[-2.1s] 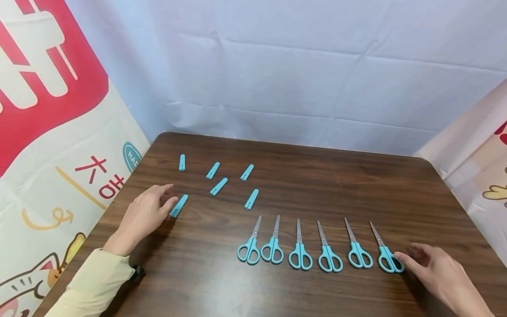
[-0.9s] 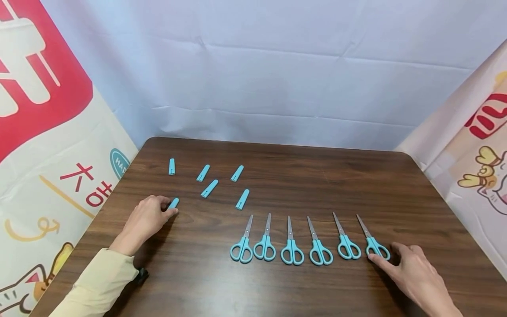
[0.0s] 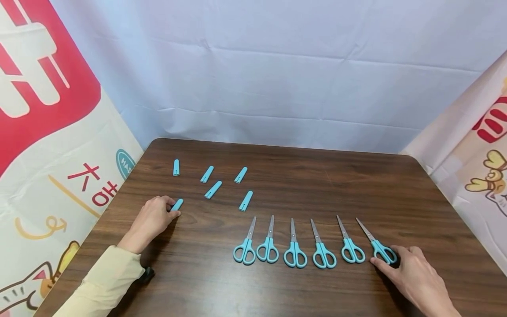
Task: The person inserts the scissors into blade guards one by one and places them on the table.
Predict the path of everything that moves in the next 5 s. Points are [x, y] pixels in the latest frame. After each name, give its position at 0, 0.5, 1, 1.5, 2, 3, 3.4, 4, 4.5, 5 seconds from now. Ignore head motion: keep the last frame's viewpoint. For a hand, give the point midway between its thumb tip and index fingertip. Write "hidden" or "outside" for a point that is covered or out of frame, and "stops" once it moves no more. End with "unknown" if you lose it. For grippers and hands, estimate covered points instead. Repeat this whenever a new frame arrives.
light blue blade guard: [177, 206] [177, 206] [178, 206] [178, 206] [177, 205] [192, 194] [201, 192] [216, 182] [228, 179] [239, 182]
blue-handled scissors: [375, 243] [376, 244] [378, 242] [379, 242] [382, 241] [376, 227] [369, 222] [348, 212] [323, 211] [298, 216]
left hand: [183, 209] [182, 211] [183, 212] [183, 212] [184, 204] [199, 192] [208, 189] [224, 182] [236, 178] [247, 181]
right hand: [388, 253] [387, 258] [392, 251] [391, 251] [395, 249] [389, 240] [383, 235] [363, 225] [337, 222] [314, 226]

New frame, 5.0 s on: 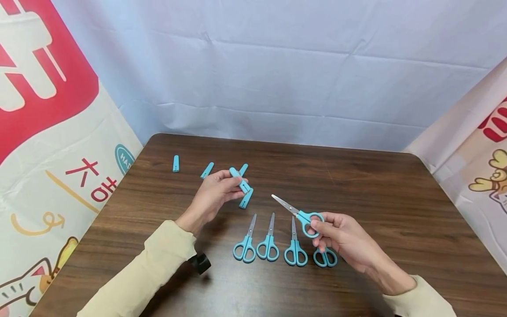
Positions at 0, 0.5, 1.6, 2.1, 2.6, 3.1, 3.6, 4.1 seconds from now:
light blue blade guard: [240, 180] [250, 188] [258, 186] [261, 185] [261, 183] [260, 186] [261, 187] [264, 190]
blue-handled scissors: [299, 215] [289, 220] [282, 207] stops
left hand: [247, 179] [256, 187] [266, 183] [268, 180] [269, 179] [268, 183] [271, 186] [274, 187]
right hand: [316, 225] [305, 230] [295, 216] [292, 212] [293, 211] [294, 214] stops

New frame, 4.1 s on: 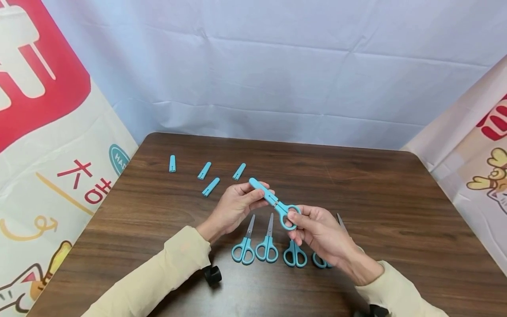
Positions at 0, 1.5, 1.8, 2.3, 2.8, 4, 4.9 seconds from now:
light blue blade guard: [263, 191] [356, 151] [376, 150] [381, 164] [372, 174] stops
blue-handled scissors: [279, 206] [362, 166] [381, 164] [386, 174] [379, 181] [374, 182] [374, 182]
left hand: [273, 188] [226, 175] [220, 175] [226, 182] [239, 188] [250, 194] [252, 196]
right hand: [292, 217] [371, 179] [389, 177] [397, 184] [390, 186] [384, 204] [369, 243]

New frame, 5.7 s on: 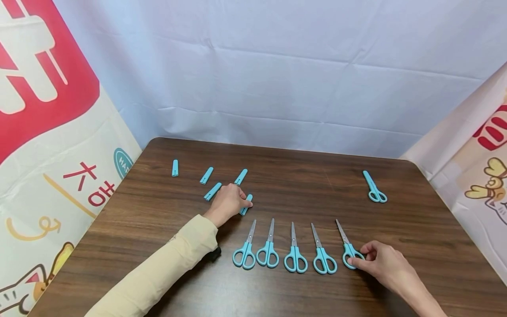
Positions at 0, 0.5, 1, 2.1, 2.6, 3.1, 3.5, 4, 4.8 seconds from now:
light blue blade guard: [246, 204] [245, 204] [241, 200] [240, 193] [248, 194] [255, 195] [258, 197] [261, 200] [270, 202]
blue-handled scissors: [348, 246] [345, 245] [347, 243] [349, 228] [332, 229] [305, 232] [294, 232] [292, 229] [288, 222]
left hand: [254, 207] [254, 205] [252, 198] [247, 188] [255, 190] [261, 193] [264, 195] [266, 198] [275, 198]
right hand: [360, 256] [360, 256] [363, 251] [364, 238] [349, 240] [324, 242] [311, 241] [307, 238] [304, 232]

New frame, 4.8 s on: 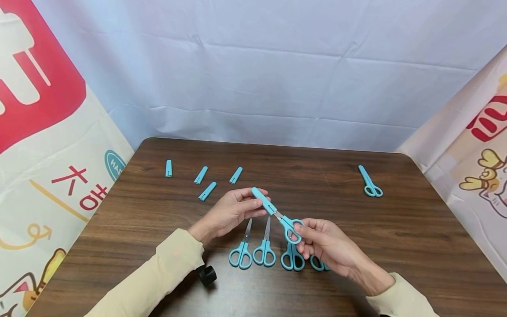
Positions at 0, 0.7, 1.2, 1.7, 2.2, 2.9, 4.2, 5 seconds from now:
light blue blade guard: [265, 201] [264, 200] [263, 202] [264, 204] [265, 204] [266, 201] [349, 173] [340, 172]
blue-handled scissors: [284, 220] [283, 219] [284, 220] [283, 220] [283, 219] [281, 215] [354, 183] [344, 179]
left hand: [271, 197] [271, 198] [269, 201] [271, 203] [272, 203] [271, 199] [206, 181] [202, 185]
right hand: [300, 230] [300, 230] [299, 231] [298, 229] [296, 229] [296, 222] [365, 188] [355, 182]

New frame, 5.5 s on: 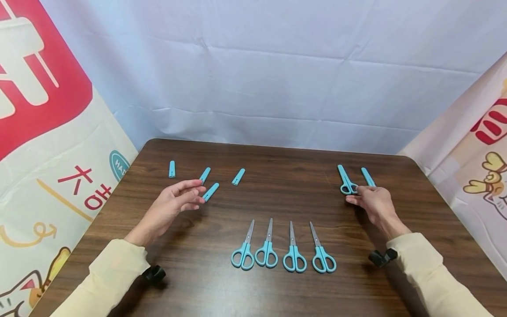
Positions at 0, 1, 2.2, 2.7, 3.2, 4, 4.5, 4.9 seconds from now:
blue-handled scissors: [319, 248] [319, 248] [320, 250] [321, 249] [322, 250] [322, 248] [326, 247] [330, 246]
left hand: [207, 186] [206, 184] [214, 193] [215, 194] [216, 197] [216, 199] [215, 191] [219, 190]
right hand: [363, 187] [354, 219] [331, 256] [333, 257] [334, 257] [335, 257] [333, 256] [335, 251]

